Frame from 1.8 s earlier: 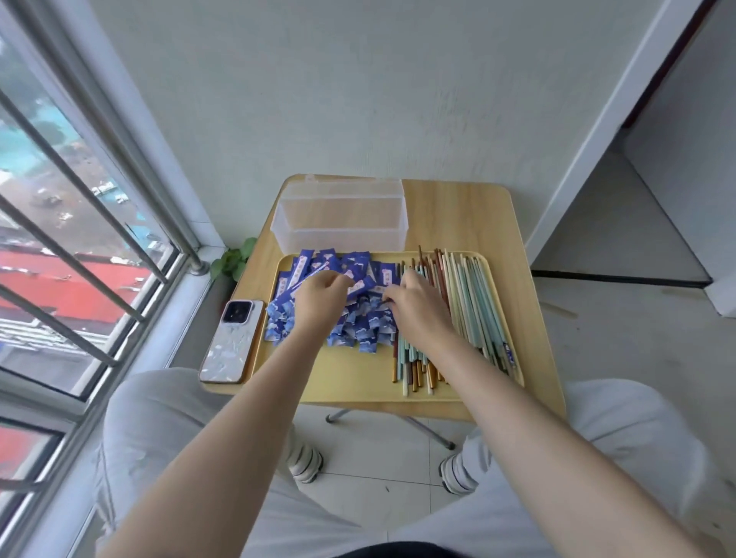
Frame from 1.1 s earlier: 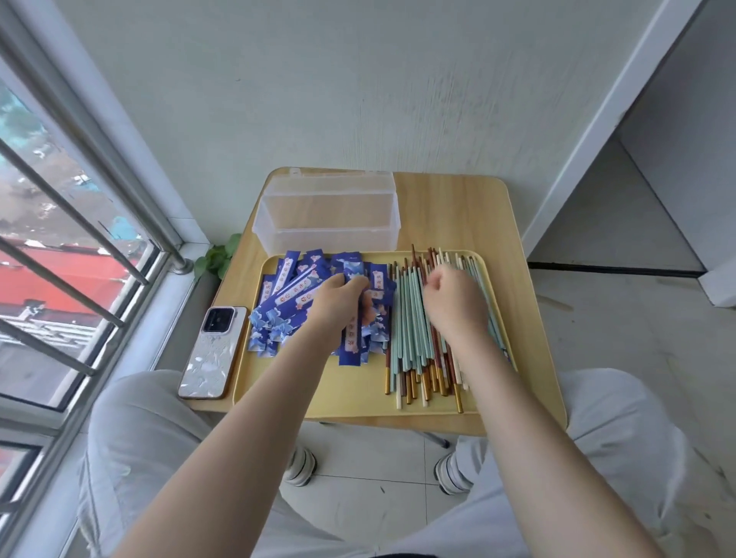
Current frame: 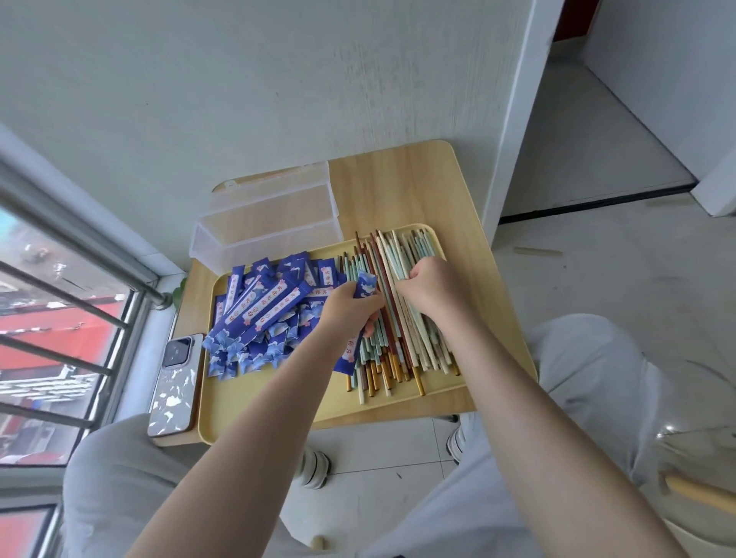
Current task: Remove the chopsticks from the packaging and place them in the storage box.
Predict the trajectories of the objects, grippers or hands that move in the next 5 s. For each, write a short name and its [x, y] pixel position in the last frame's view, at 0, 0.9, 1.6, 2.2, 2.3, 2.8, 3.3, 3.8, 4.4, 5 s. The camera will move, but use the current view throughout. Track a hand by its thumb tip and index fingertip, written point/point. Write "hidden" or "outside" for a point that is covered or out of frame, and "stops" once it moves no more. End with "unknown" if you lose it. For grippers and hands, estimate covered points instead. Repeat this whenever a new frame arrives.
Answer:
blue paper chopstick sleeve: [355, 326] [316, 328] [304, 338] [308, 334] [311, 337] [320, 349] [315, 346] [308, 334] [315, 328] [287, 281]
mint green chopstick: hidden [355, 305] [339, 234] [312, 277] [315, 281] [326, 289] [320, 284] [274, 275] [327, 290] [302, 258]
mint green chopstick: hidden hidden hidden hidden hidden hidden [353, 312] [332, 266] [340, 255] [305, 261]
left hand: [381, 299]/[373, 302] [345, 295]/[336, 308] [327, 312]/[311, 322] [329, 305]/[317, 314] [330, 308]/[321, 319] [338, 324]/[341, 321] [334, 312]/[333, 316] [318, 283]/[324, 292] [337, 319]/[326, 329] [316, 278]/[293, 289]
right hand: [404, 284]/[411, 291] [357, 274]/[332, 264] [332, 239]/[323, 256] [323, 256]/[331, 259] [345, 277]/[355, 289] [359, 321]/[365, 306] [351, 308]/[362, 312] [346, 257]/[342, 260] [346, 224]/[339, 234] [308, 247]/[305, 244]

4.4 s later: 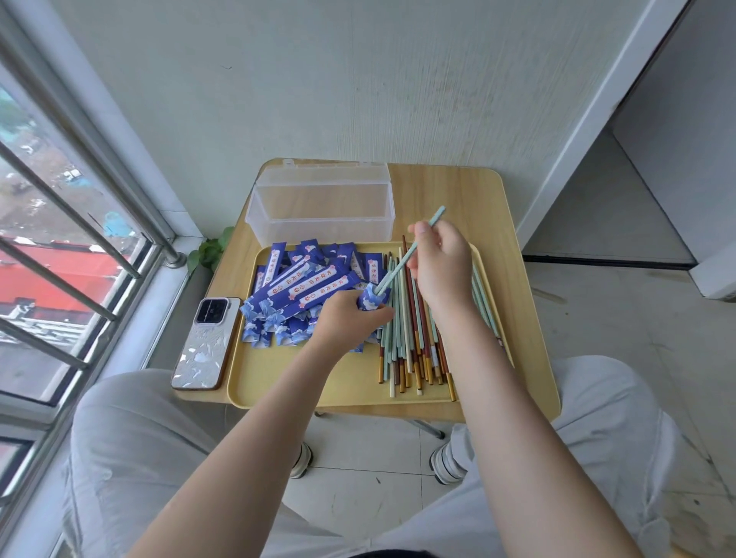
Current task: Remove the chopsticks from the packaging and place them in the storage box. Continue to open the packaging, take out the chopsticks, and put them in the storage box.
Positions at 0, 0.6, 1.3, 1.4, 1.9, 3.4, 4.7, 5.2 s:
blue paper chopstick sleeve: [359, 316] [347, 266] [298, 220] [298, 222] [302, 237] stops
blue paper chopstick sleeve: hidden hidden hidden hidden [327, 276] [367, 243] [310, 276] [308, 280]
mint green chopstick: [383, 283] [370, 247] [324, 205] [325, 210] hidden hidden hidden hidden
mint green chopstick: [411, 252] [372, 250] [326, 208] [327, 213] hidden hidden hidden hidden
mint green chopstick: hidden hidden hidden hidden hidden hidden [402, 263] [423, 277]
left hand: [385, 312]/[374, 320] [375, 269]/[354, 274] [309, 228]/[302, 213] [308, 225]/[301, 210] [332, 273]/[325, 271] [360, 234]/[373, 235] [319, 265]/[323, 261] [305, 265]/[316, 267]
right hand: [424, 225]/[414, 232] [381, 238]/[377, 235] [338, 198]/[332, 206] [336, 199]/[335, 205] [332, 284]/[349, 272] [396, 277]/[391, 271] [425, 274]/[421, 265] [478, 270]/[456, 269]

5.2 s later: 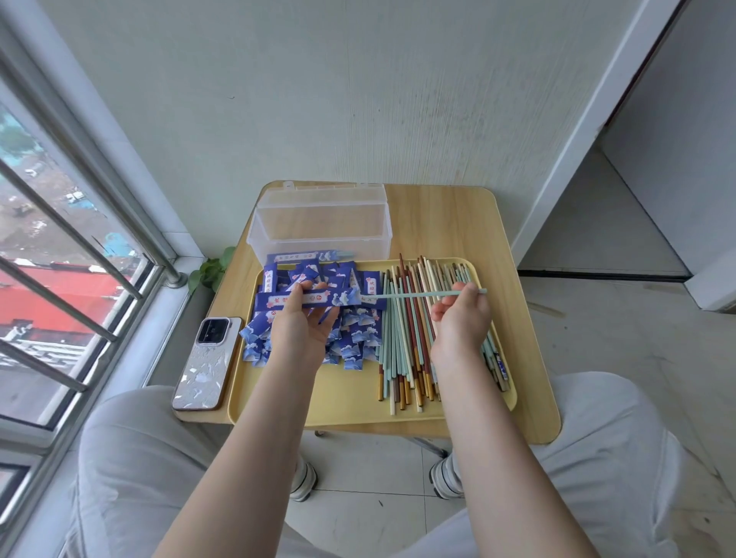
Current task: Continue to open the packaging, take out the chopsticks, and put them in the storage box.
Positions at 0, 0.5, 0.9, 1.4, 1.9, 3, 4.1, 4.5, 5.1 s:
blue paper chopstick sleeve: [308, 299] [307, 302] [341, 299] [371, 312] [349, 351] [342, 363] [343, 365] [352, 362] [350, 282]
mint green chopstick: [421, 295] [420, 298] [400, 288] [423, 285] [376, 295] [363, 303] [373, 309] [395, 325] [389, 272]
mint green chopstick: hidden hidden hidden hidden hidden hidden [428, 286] [423, 292] [391, 275]
left hand: [305, 285]/[316, 286] [302, 288]/[314, 290] [336, 285]/[346, 286] [364, 282]/[354, 297] [372, 320]/[363, 330] [361, 326]/[359, 333] [374, 334]/[363, 341] [382, 352]/[372, 353] [375, 284]/[363, 280]
right hand: [474, 287]/[453, 286] [472, 291]/[450, 289] [424, 279]/[413, 282] [417, 287]/[422, 272] [403, 297]/[400, 290] [393, 343]/[405, 319] [458, 262]/[445, 267] [445, 267]/[436, 271] [403, 265]/[391, 264]

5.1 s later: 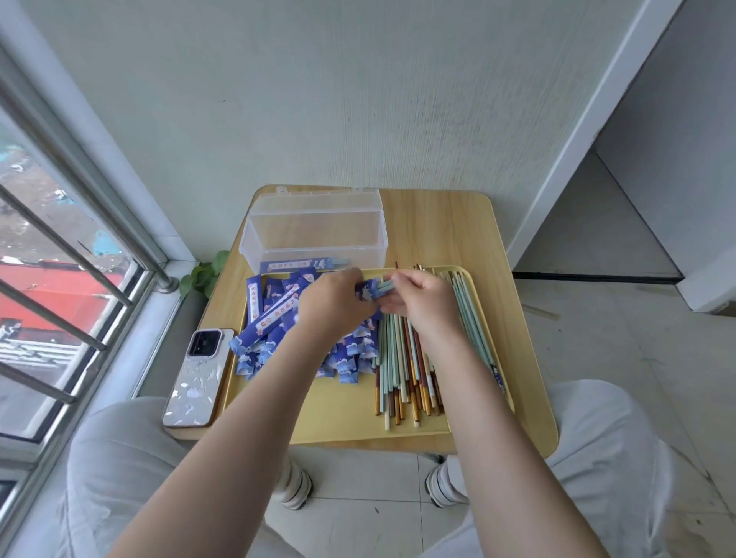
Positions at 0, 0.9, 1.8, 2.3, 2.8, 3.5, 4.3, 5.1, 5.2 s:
blue paper chopstick sleeve: [345, 295] [293, 265] stops
blue paper chopstick sleeve: hidden [354, 310] [341, 307] [343, 302] [343, 318] [341, 349] [345, 353] [342, 366] [342, 366]
mint green chopstick: hidden hidden hidden hidden hidden [401, 313] [412, 266] [363, 293] [363, 294]
left hand: [371, 297]/[358, 292] [321, 282]/[309, 262] [322, 278]/[320, 282] [312, 287]/[294, 272] [362, 322]/[340, 332] [360, 329]/[352, 306] [362, 339]/[373, 336] [364, 339]/[361, 341] [363, 341]/[362, 342]
right hand: [400, 278]/[387, 277] [351, 246]/[344, 251] [364, 298]/[358, 307] [368, 312]/[369, 289] [395, 328]/[402, 324] [400, 321]/[406, 317] [422, 254]/[405, 266] [371, 366]/[399, 337] [372, 378]/[399, 334]

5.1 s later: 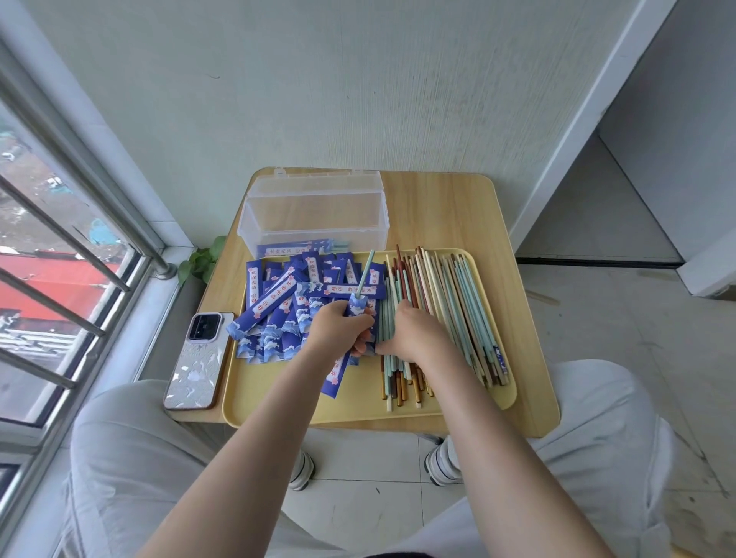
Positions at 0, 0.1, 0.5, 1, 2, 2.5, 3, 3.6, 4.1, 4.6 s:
blue paper chopstick sleeve: [344, 349] [344, 348] [345, 349] [344, 350] [341, 346] [341, 340] [326, 267] [301, 220] [291, 247] [291, 247]
mint green chopstick: [365, 275] [365, 276] [365, 276] [365, 277] [358, 287] [364, 284] [356, 248] [342, 205] hidden hidden
mint green chopstick: hidden hidden hidden hidden [399, 245] [385, 263] [358, 251] [343, 209] hidden hidden
left hand: [366, 321]/[363, 323] [365, 323]/[364, 324] [366, 324]/[363, 321] [367, 323]/[361, 320] [369, 314]/[360, 324] [371, 314]/[365, 319] [352, 269]/[335, 275] [309, 254]/[288, 222] [302, 253]/[289, 227] [299, 283]/[279, 272]
right hand: [374, 348]/[401, 319] [375, 360]/[401, 316] [388, 358]/[399, 308] [389, 338]/[400, 305] [404, 229]/[392, 246] [382, 251]/[388, 239] [372, 238]/[360, 239] [355, 204]/[352, 206] [357, 214]/[344, 215] [352, 291]/[345, 277]

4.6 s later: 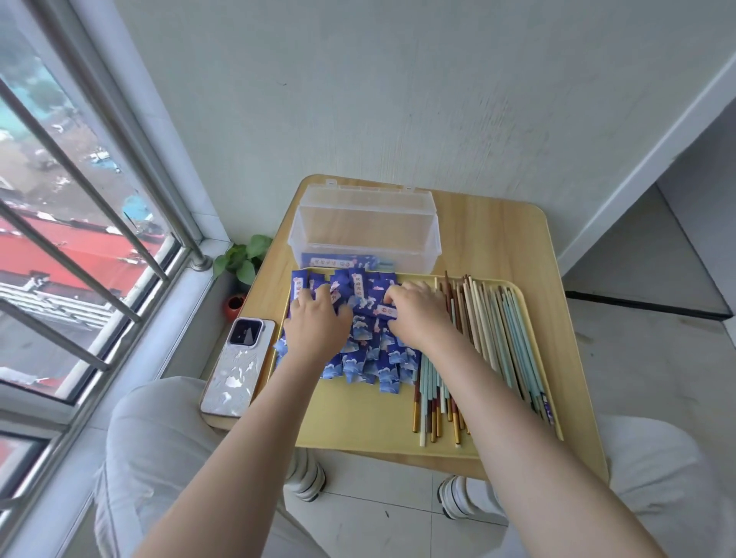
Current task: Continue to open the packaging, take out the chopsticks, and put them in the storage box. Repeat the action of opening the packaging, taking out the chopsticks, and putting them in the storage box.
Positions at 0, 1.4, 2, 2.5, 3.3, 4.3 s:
blue paper chopstick sleeve: hidden [380, 322] [386, 371] [388, 371] [386, 371] [376, 387]
left hand: [345, 301]/[324, 286] [393, 290]/[395, 304] [412, 326]/[401, 346] [414, 327]/[406, 346] [396, 322]/[417, 340] [396, 311]/[410, 346]
right hand: [396, 315]/[389, 299] [418, 338]/[416, 338] [425, 357]/[446, 323] [426, 357]/[435, 357] [473, 275]/[459, 283] [422, 362]/[444, 357]

